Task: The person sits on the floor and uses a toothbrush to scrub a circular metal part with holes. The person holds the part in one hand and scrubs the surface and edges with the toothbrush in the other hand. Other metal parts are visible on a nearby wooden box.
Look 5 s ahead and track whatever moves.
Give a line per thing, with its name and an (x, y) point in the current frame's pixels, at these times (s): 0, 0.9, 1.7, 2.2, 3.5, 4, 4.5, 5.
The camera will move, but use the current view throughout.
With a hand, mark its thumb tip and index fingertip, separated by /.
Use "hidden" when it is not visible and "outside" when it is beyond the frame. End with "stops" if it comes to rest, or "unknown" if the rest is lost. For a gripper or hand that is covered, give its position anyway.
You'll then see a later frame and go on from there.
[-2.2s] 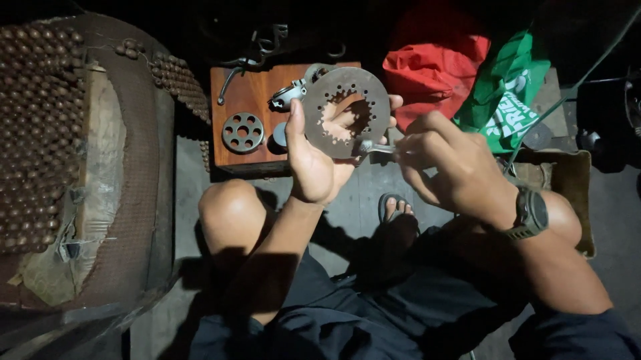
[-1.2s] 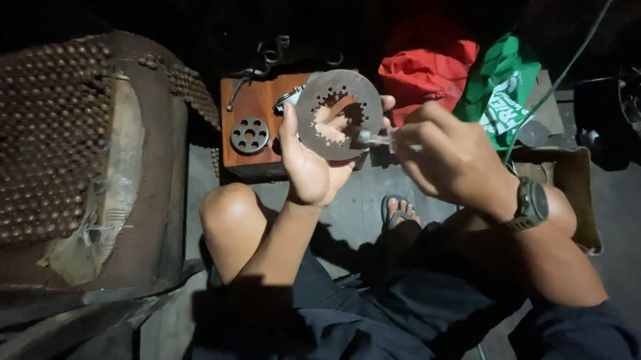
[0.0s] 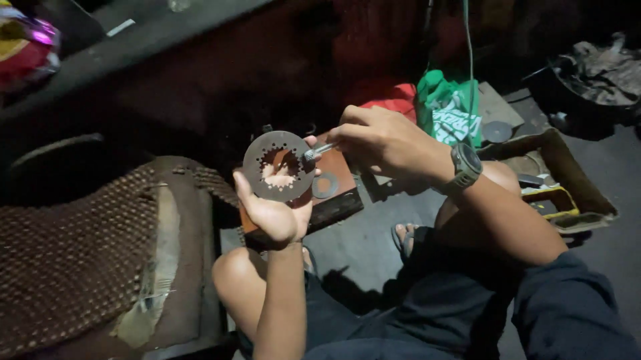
large metal ring with toothed hole: (279, 167) (295, 153) (297, 155) (303, 152) (315, 144) stops
toothbrush: (322, 150) (332, 153) (336, 144) (331, 146) (342, 142) (349, 135) (342, 145) (349, 134)
left hand: (230, 171)/(282, 135) (253, 157)/(301, 126) (256, 160)/(299, 132) (262, 153)/(310, 128) (278, 142)/(325, 123) stops
right hand: (346, 153)/(331, 139) (346, 155)/(333, 145) (346, 143)/(349, 136) (343, 145)/(344, 136) (359, 142)/(351, 130) (366, 132)/(358, 121) (359, 143)/(352, 132) (365, 130)/(357, 117)

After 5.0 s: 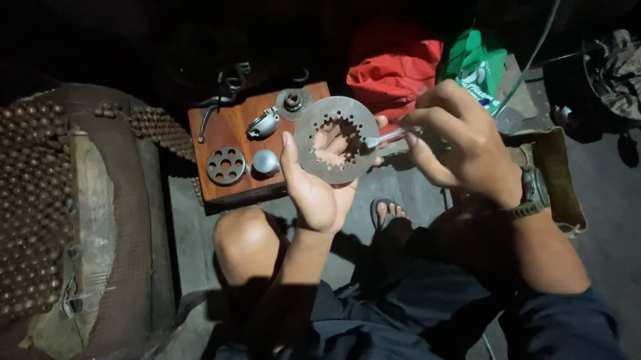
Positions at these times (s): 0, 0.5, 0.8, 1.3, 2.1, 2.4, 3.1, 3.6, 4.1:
large metal ring with toothed hole: (337, 140) (339, 142) (336, 146) (333, 149) (329, 163) stops
toothbrush: (389, 137) (377, 153) (377, 152) (385, 139) (367, 164) (370, 161) (368, 160) (381, 138) (371, 157)
left hand: (280, 134)/(352, 109) (284, 133)/(354, 110) (281, 139)/(352, 115) (278, 141)/(351, 117) (275, 157)/(339, 132) (274, 154)/(343, 132) stops
right hand: (412, 136)/(408, 117) (402, 153)/(396, 138) (402, 153)/(397, 132) (410, 140)/(406, 118) (398, 166)/(389, 148) (396, 163)/(393, 143) (399, 165)/(390, 145) (409, 141)/(405, 120) (398, 160)/(393, 141)

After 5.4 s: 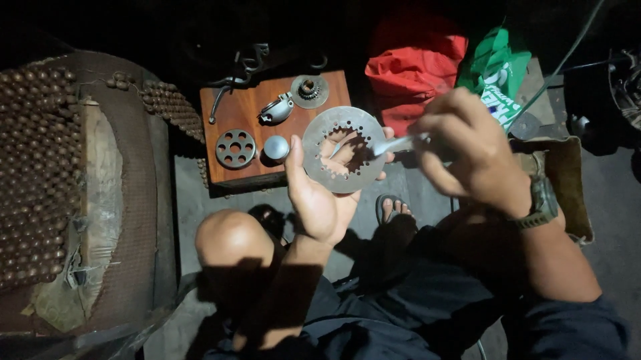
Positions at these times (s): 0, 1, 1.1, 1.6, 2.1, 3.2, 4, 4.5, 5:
toothbrush: (397, 143) (401, 138) (391, 150) (404, 134) (392, 150) (392, 149) (404, 131) (391, 148) (404, 128)
right hand: (424, 147)/(421, 127) (430, 141)/(427, 120) (422, 157)/(418, 138) (430, 134)/(428, 117) (420, 154)/(417, 136) (418, 155)/(414, 134) (431, 139)/(428, 114) (417, 156)/(414, 136) (430, 134)/(429, 112)

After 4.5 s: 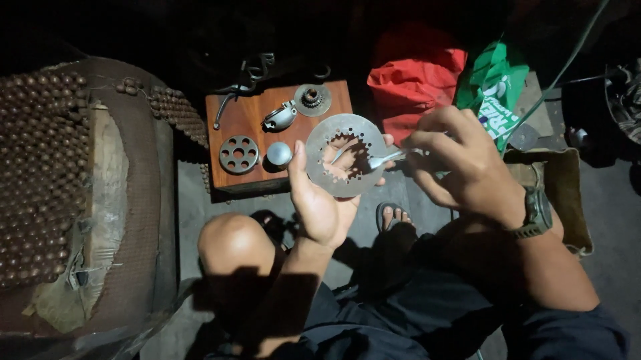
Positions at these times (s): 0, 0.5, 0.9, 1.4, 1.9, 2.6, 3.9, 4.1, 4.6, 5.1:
large metal ring with toothed hole: (347, 156) (346, 155) (345, 156) (345, 156) (346, 157) (347, 156) (352, 157) (352, 158) (355, 158) (363, 162)
toothbrush: (392, 157) (405, 138) (399, 145) (402, 138) (392, 147) (392, 147) (391, 146) (399, 137) (396, 139) (394, 144)
left hand: (295, 143)/(362, 130) (294, 143)/(360, 130) (294, 142)/(360, 130) (295, 143)/(362, 131) (295, 143)/(362, 132) (297, 144)/(363, 132) (301, 143)/(369, 133) (302, 144)/(372, 133) (305, 143)/(374, 135) (319, 146)/(376, 135)
right hand: (418, 165)/(414, 145) (430, 145)/(428, 123) (427, 151)/(424, 127) (426, 145)/(424, 126) (418, 160)/(415, 137) (419, 160)/(414, 139) (417, 157)/(412, 136) (424, 148)/(421, 123) (426, 152)/(421, 125) (419, 155)/(413, 133)

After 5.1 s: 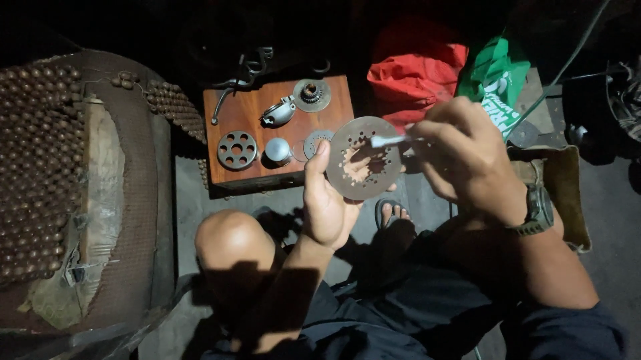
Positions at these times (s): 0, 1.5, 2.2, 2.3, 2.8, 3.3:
large metal ring with toothed hole: (364, 158) (372, 162) stops
toothbrush: (395, 140) (401, 131) (396, 138) (405, 126) (394, 137) (397, 132)
left hand: (318, 142)/(377, 130) (329, 147)/(382, 134) (336, 152)/(386, 136) stops
right hand: (420, 151)/(415, 129) (426, 146)/(424, 121) (418, 146)/(418, 126) (429, 139)/(426, 114) (415, 143)/(417, 125) (421, 145)/(420, 119)

